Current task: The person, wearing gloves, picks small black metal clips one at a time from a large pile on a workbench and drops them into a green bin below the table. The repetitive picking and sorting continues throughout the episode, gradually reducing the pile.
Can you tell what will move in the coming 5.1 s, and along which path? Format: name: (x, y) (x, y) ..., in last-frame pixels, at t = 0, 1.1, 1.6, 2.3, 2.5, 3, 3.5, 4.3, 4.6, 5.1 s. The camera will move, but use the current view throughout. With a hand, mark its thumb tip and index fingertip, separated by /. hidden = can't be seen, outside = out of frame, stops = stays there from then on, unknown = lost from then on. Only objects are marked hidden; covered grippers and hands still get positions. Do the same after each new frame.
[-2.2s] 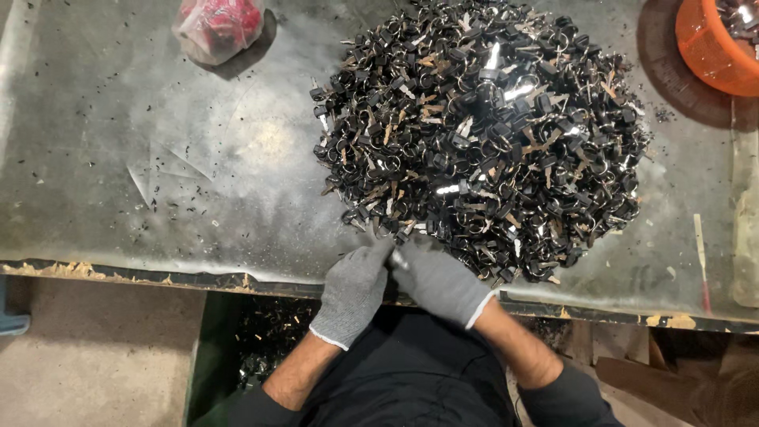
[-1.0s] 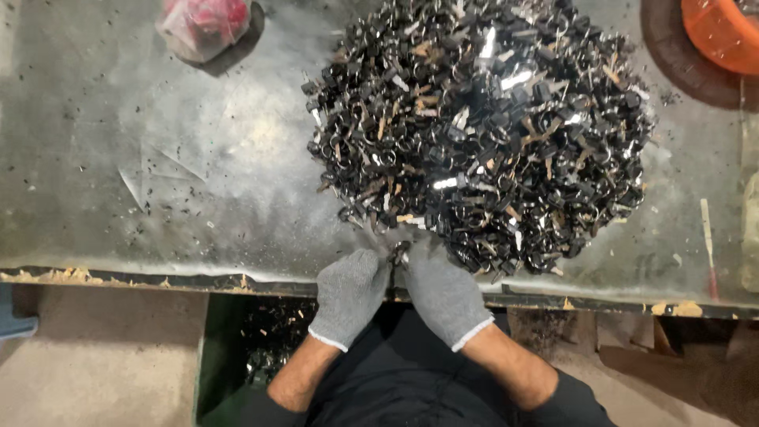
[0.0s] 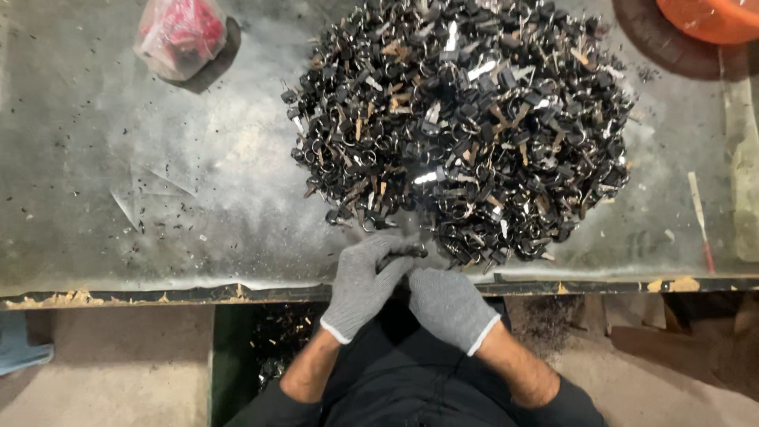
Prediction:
small metal trimming blade: hidden (396, 253) (396, 249) (390, 253) (397, 247) (397, 262) (415, 269) (406, 255) (411, 249) (406, 256)
black-headed keys on a ring: (409, 250) (388, 240) (391, 236) (391, 232) (390, 235) (394, 239) (407, 250) (395, 241) stops
left hand: (405, 261)/(404, 243) (380, 264)/(380, 251) (381, 259)/(381, 249) (375, 262)/(383, 241) (377, 261)/(378, 248) (380, 271)/(378, 269) (395, 290)/(394, 270) (384, 261)/(385, 242) (384, 264)/(388, 234) (384, 263)/(389, 229)
right hand: (413, 291)/(418, 277) (402, 261)/(413, 253) (403, 263)/(412, 247) (395, 265)/(400, 250) (405, 259)/(416, 234) (401, 272)/(408, 254) (415, 282)/(425, 262) (400, 270)/(411, 251) (403, 265)/(413, 249) (403, 273)/(415, 245)

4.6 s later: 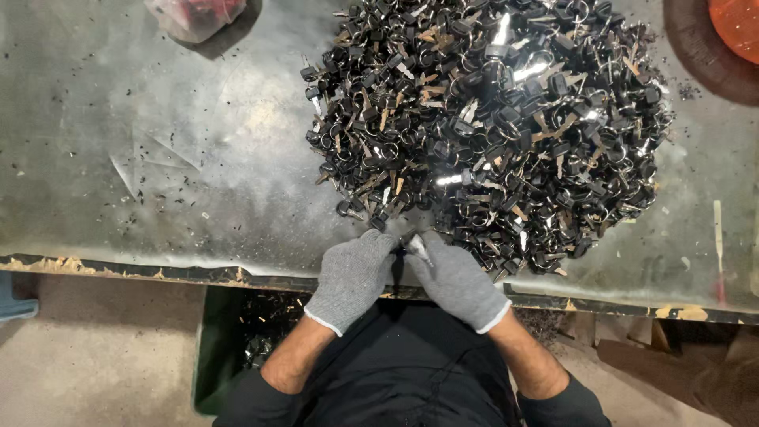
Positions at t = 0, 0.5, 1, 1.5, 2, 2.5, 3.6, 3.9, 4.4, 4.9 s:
left hand: (389, 260)/(397, 230) (389, 259)/(399, 225) (386, 254)/(391, 223) (386, 254)/(390, 232) (388, 256)/(390, 239) (386, 258)/(398, 241) (378, 265)/(391, 243) stops
right hand: (408, 263)/(419, 247) (407, 270)/(422, 243) (419, 265)/(425, 248) (413, 257)/(425, 228) (407, 257)/(429, 218) (412, 270)/(418, 250) (409, 275)/(415, 260) (409, 262)/(428, 216) (415, 261)/(426, 244) (404, 260)/(422, 224)

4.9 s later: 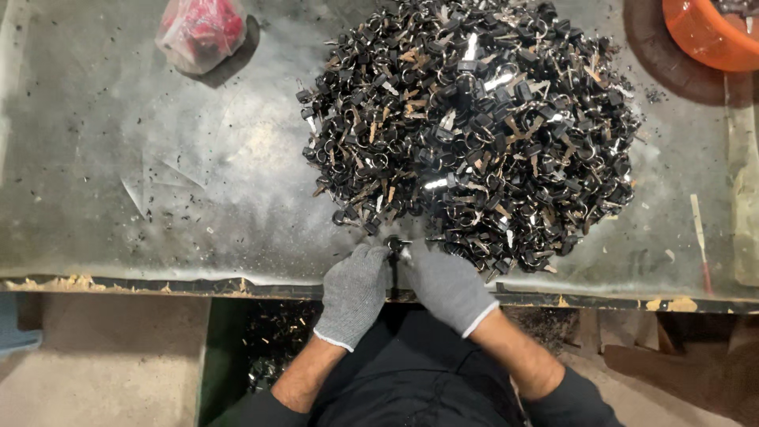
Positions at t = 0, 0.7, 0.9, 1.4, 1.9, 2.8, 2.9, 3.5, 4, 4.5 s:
black-headed keys on a ring: (371, 225) (370, 220) (375, 228) (390, 238) stops
left hand: (379, 269)/(385, 250) (369, 232)/(362, 213) (370, 239)/(368, 221) (384, 261)/(377, 236) (382, 262)/(382, 249) (381, 256)/(382, 250) (382, 256)/(382, 249) (380, 258)/(384, 249) (382, 260)/(383, 247) (375, 265)/(384, 239)
right hand: (402, 268)/(417, 232) (405, 275)/(417, 258) (413, 284)/(420, 265) (403, 280)/(413, 257) (403, 273)/(413, 229) (410, 261)/(418, 255) (408, 261)/(414, 250) (406, 260)/(416, 247) (398, 263)/(411, 253) (403, 270)/(409, 253)

